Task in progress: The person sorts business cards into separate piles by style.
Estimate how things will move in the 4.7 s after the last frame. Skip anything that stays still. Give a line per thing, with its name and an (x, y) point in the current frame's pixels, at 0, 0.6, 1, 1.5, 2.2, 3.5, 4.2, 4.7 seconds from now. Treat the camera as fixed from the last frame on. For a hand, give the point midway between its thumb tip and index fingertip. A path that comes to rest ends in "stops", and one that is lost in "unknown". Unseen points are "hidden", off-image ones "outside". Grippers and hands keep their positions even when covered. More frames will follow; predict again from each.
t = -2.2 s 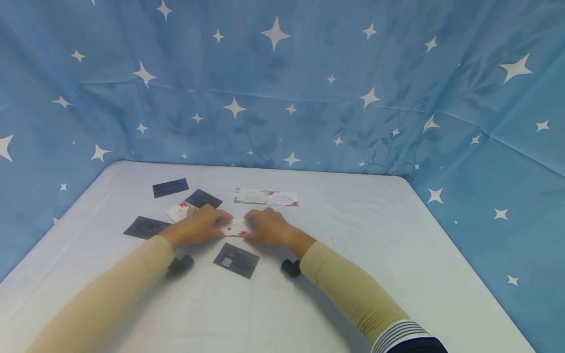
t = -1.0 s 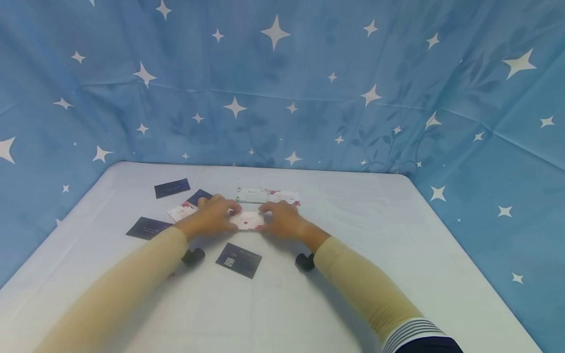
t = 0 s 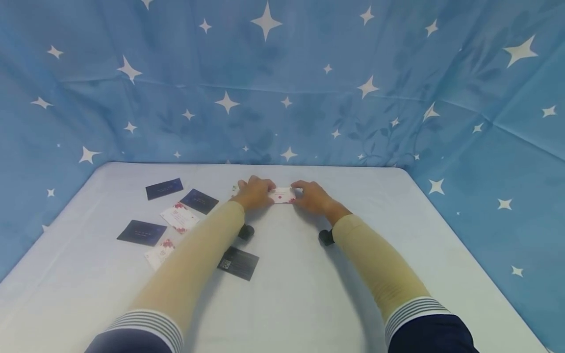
white card with red flowers: (180, 218) (180, 218) (180, 218) (180, 218) (180, 218) (192, 223) (221, 223) (218, 222)
left hand: (279, 194) (278, 194) (279, 194) (281, 194) (261, 197) (198, 222) (215, 223) (215, 217)
right hand: (296, 192) (296, 194) (297, 193) (298, 193) (286, 197) (212, 235) (234, 223) (233, 221)

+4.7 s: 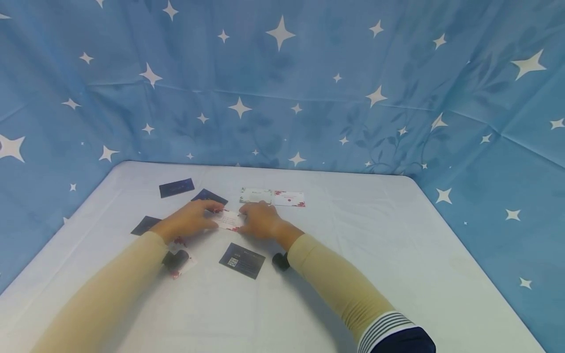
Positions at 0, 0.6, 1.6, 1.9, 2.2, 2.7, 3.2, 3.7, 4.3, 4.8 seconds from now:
white card with red flowers: (229, 221) (228, 220) (280, 200) (291, 199) stops
left hand: (224, 216) (224, 218) (275, 201) (285, 198) (287, 195) (286, 196) (286, 196) (276, 190) (229, 210) (194, 233)
right hand: (242, 221) (241, 220) (293, 201) (303, 198) (306, 197) (306, 197) (306, 198) (294, 196) (253, 225) (198, 268)

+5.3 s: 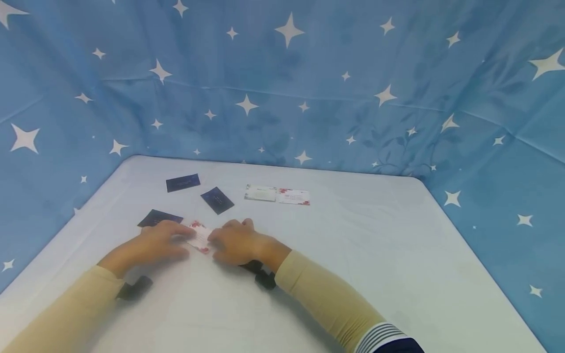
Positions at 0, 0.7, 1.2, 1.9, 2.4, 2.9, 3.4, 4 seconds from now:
white card with red flowers: (200, 237) (211, 234) (211, 234) (254, 215) (292, 199) (299, 195) stops
left hand: (195, 243) (206, 235) (204, 233) (245, 215) (283, 200) (292, 195) (289, 195) (284, 198)
right hand: (213, 250) (228, 234) (229, 233) (269, 213) (307, 199) (313, 197) (311, 197) (306, 202)

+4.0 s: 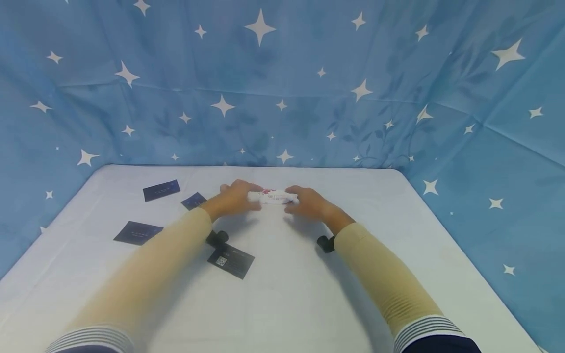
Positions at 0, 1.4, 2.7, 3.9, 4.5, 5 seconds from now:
dark card with QR code: (231, 261) (239, 261) (291, 229) (316, 197) stops
left hand: (266, 199) (230, 256) (284, 230) (310, 196) (309, 195) (301, 189)
right hand: (289, 201) (257, 261) (307, 228) (330, 196) stops

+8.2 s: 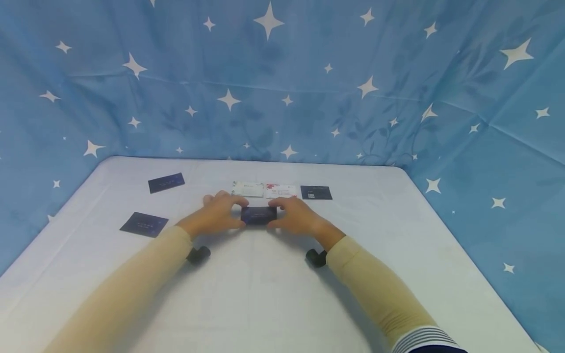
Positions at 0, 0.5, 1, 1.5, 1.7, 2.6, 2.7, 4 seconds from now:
dark navy card: (259, 215) (291, 198) (316, 191) stops
left hand: (251, 215) (283, 198) (310, 190) (311, 190) (311, 190) (286, 188) (272, 191) (160, 218)
right hand: (272, 215) (306, 199) (330, 190) (330, 191) (331, 191) (324, 191) (314, 193) (242, 215)

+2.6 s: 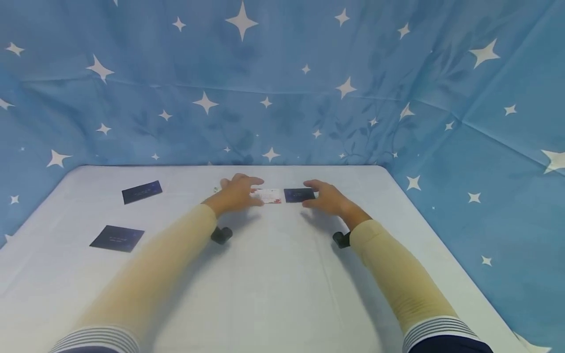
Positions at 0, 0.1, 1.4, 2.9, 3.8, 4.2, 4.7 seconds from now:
dark navy card: (117, 238) (117, 238) (127, 236) (213, 236) (274, 203) (295, 191) (300, 193)
left hand: (268, 192) (253, 196) (132, 229) (203, 234) (268, 203) (291, 192) (295, 193)
right hand: (306, 193) (296, 195) (222, 222) (228, 237) (291, 200) (311, 189) (316, 191)

